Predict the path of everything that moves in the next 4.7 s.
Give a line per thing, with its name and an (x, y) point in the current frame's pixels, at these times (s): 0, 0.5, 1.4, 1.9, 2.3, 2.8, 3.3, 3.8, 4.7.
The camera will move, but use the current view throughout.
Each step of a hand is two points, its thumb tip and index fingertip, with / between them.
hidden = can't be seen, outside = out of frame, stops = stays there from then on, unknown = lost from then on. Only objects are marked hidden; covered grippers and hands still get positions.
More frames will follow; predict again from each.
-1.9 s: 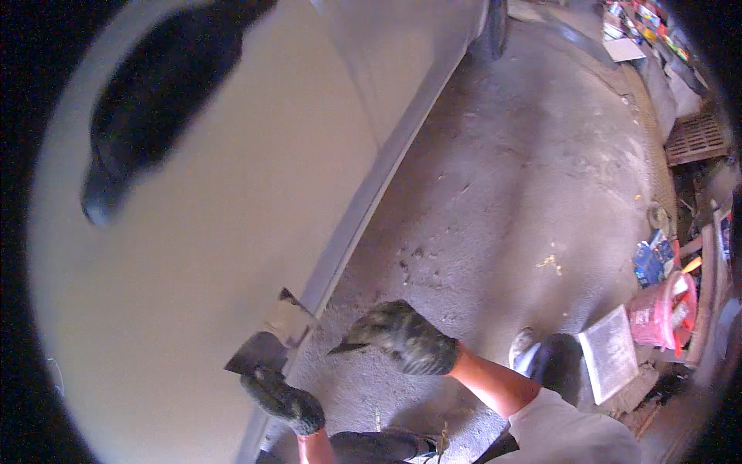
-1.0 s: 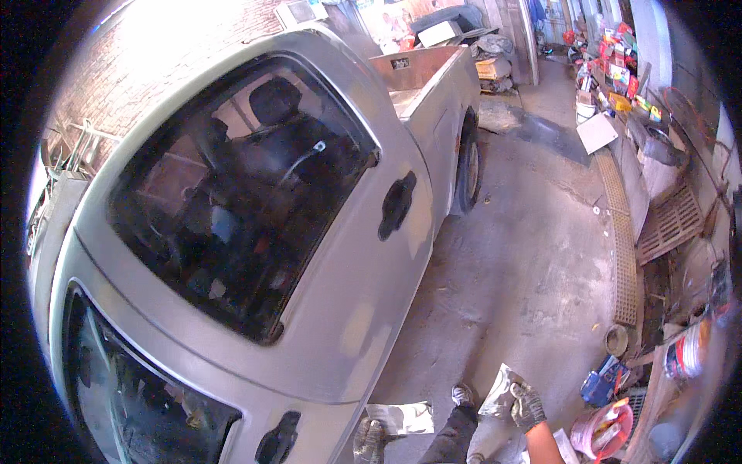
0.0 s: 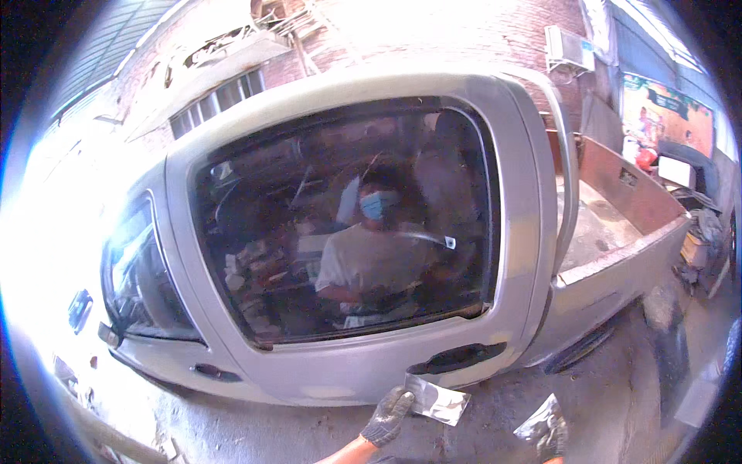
wide metal scraper loaded with beige filler: (436, 400) (442, 380) (418, 461) (408, 445) (420, 437) (432, 430) (439, 430) (438, 430) (425, 427)
thin metal filler spreader: (538, 421) (542, 399) (543, 341) (533, 347) (518, 360) (562, 326) (564, 321) (567, 336) (577, 315)
left hand: (407, 398)/(411, 396) (421, 365)/(424, 367) (395, 456)/(393, 449) (387, 433)/(386, 423) (399, 425)/(398, 415) (416, 417)/(412, 406) (423, 417)/(420, 404) (421, 417)/(419, 407) (409, 414)/(404, 403)
right hand: (553, 415)/(548, 410) (556, 398)/(554, 390) (543, 359)/(548, 344) (525, 365)/(538, 345) (519, 377)/(527, 353) (552, 347)/(553, 326) (551, 345)/(552, 323) (558, 353)/(560, 332) (566, 336)/(566, 316)

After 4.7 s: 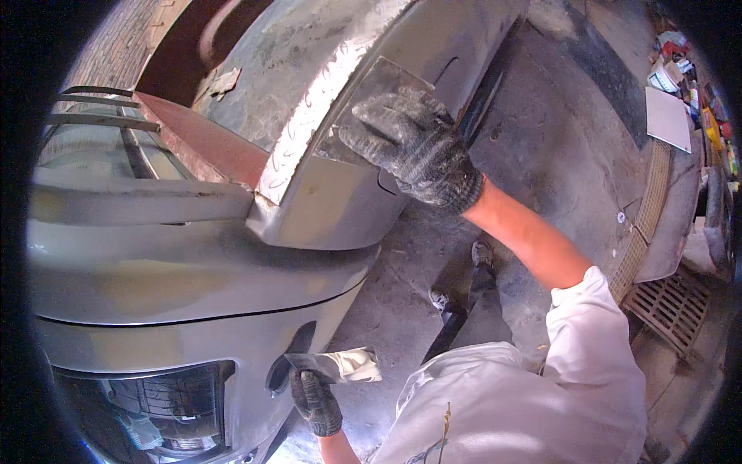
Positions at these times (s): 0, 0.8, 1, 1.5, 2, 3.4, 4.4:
wide metal scraper loaded with beige filler: (335, 367) (337, 362) (336, 363) (336, 364) (339, 361) (344, 357) (356, 349)
thin metal filler spreader: (373, 111) (357, 119) (371, 136) (388, 92) (383, 119) (401, 97) (367, 111)
left hand: (305, 379)/(298, 363) (304, 373)/(300, 358) (306, 375)/(302, 360) (306, 375)/(298, 360) (307, 372)/(301, 357) (311, 365)/(306, 347) (321, 360)/(314, 344)
right hand: (383, 157)/(350, 135) (370, 171)/(336, 141) (378, 180)/(346, 156) (388, 128)/(359, 92) (358, 163)/(332, 119) (411, 133)/(401, 103) (380, 139)/(378, 94)

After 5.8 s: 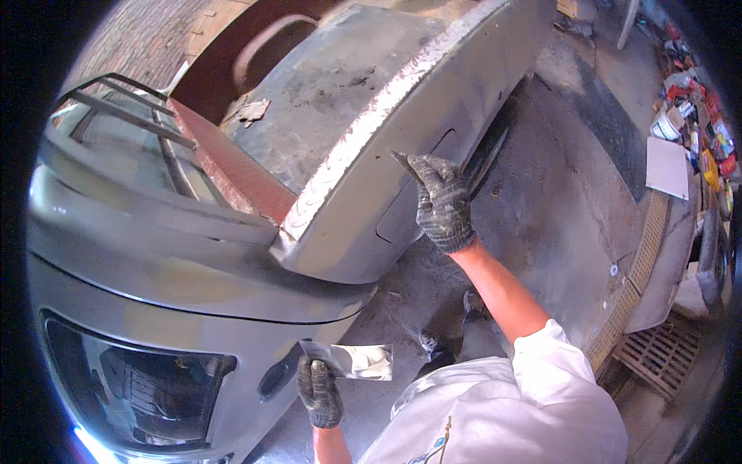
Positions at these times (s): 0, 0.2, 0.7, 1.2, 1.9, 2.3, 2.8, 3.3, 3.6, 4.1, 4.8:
wide metal scraper loaded with beige filler: (348, 361) (349, 362) (389, 356) (400, 313) (414, 291) (418, 298) (418, 300) (421, 320) (395, 330) (396, 335) (402, 325)
thin metal filler spreader: (410, 166) (407, 170) (374, 231) (415, 193) (484, 181) (489, 177) (491, 175) (496, 174) (474, 136) (422, 121) (423, 115)
left hand: (315, 363)/(320, 358) (318, 371)/(318, 362) (363, 377)/(351, 364) (388, 341)/(370, 330) (408, 327)/(388, 313) (406, 332)/(387, 322) (408, 333)/(389, 326) (396, 347)/(378, 339) (372, 357)/(353, 344) (370, 358)/(356, 342) (370, 345)/(360, 332)
right hand: (426, 186)/(412, 162) (425, 188)/(405, 162) (393, 247)/(371, 229) (435, 197)/(411, 182) (488, 168)/(478, 153) (498, 167)/(487, 155) (502, 165)/(495, 157) (511, 162)/(501, 151) (489, 151)/(473, 130) (430, 150)/(404, 129) (434, 148)/(408, 126)

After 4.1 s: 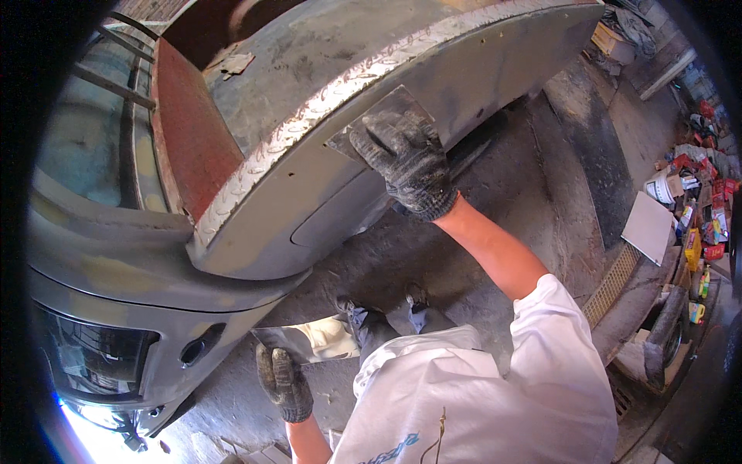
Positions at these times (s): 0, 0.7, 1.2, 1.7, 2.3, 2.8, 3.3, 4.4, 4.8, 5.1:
wide metal scraper loaded with beige filler: (307, 340) (314, 332) (311, 334) (310, 336) (313, 331) (312, 333) (309, 332) (314, 323) (197, 185) (229, 125)
thin metal filler spreader: (379, 126) (384, 120) (378, 118) (389, 149) (371, 155) (408, 95) (359, 180) (416, 126) (405, 103) (406, 123)
left hand: (278, 358)/(269, 338) (279, 346)/(274, 330) (279, 349)/(270, 330) (278, 350)/(269, 333) (280, 342)/(276, 328) (277, 344)/(270, 329) (275, 342)/(273, 331) (279, 333)/(276, 318) (193, 226)/(168, 206) (199, 151)/(212, 140)
right hand: (380, 161)/(355, 133) (388, 158)/(362, 129) (385, 154)/(354, 127) (391, 180)/(368, 158) (371, 189)/(350, 169) (418, 117)/(413, 86) (362, 205)/(342, 178) (412, 156)/(396, 136) (400, 135)/(376, 110) (402, 155)/(384, 133)

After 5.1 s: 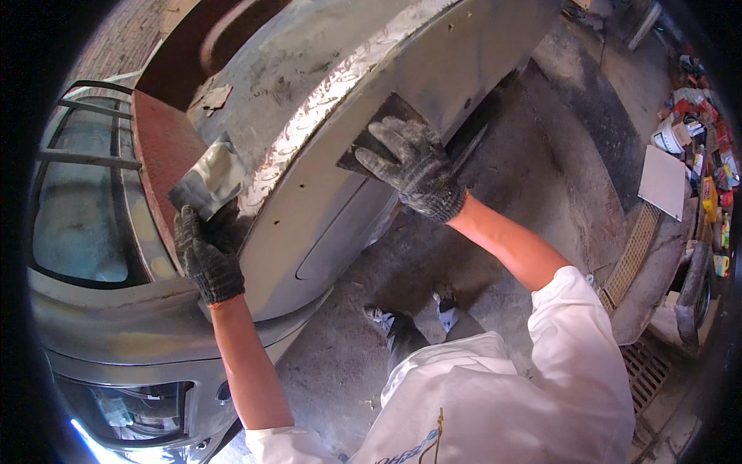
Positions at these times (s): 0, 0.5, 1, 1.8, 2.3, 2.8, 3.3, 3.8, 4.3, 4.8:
wide metal scraper loaded with beige filler: (209, 180) (257, 169) (212, 121) (220, 140) stops
thin metal filler spreader: (383, 137) (397, 141) (405, 130) (376, 113) (402, 150) (369, 117) (390, 150) (424, 88) (383, 115) (316, 178)
left hand: (186, 212)/(196, 198) (219, 206)/(215, 190) (187, 157)/(195, 140) (195, 171)/(202, 157) (198, 171)/(204, 156) (197, 171)/(207, 155) (197, 171)/(208, 155) (198, 168)/(209, 154) (197, 169)/(208, 154) (213, 170)/(209, 158)
right hand: (387, 170)/(362, 154) (403, 175)/(372, 152) (409, 161)/(375, 136) (372, 151)/(345, 126) (398, 182)/(372, 161) (369, 158)/(338, 133) (394, 182)/(370, 167) (432, 119)/(425, 92) (382, 141)/(390, 121) (326, 211)/(332, 179)

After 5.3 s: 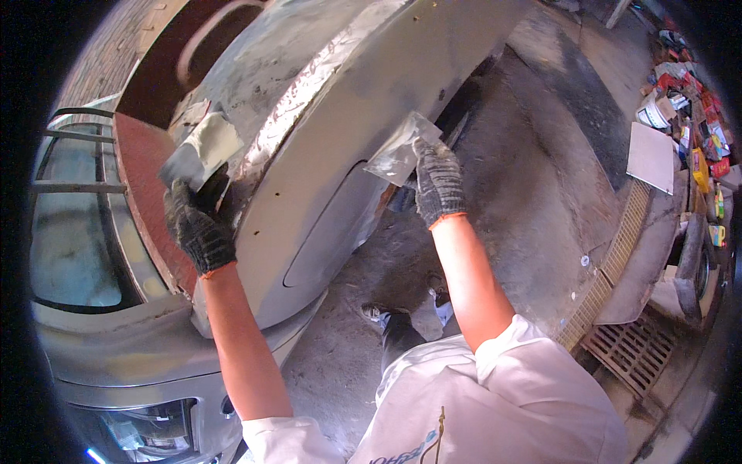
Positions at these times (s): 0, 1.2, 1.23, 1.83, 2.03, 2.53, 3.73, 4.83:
thin metal filler spreader: (402, 148) (378, 82) (381, 85) (402, 44) (359, 69) (304, 198) (401, 56) (342, 146)
left hand: (177, 186)/(188, 169) (199, 189)/(191, 182) (199, 190)/(189, 184) (180, 190)/(189, 180) (183, 189)/(190, 180) (182, 188)/(189, 175) (184, 189)/(188, 178) (183, 190)/(187, 181)
right hand: (416, 137)/(413, 139) (393, 108)/(366, 87) (394, 111)/(368, 91) (407, 56)/(406, 39) (368, 96)/(369, 74) (319, 221)/(299, 191) (414, 70)/(410, 53) (347, 173)/(345, 140)

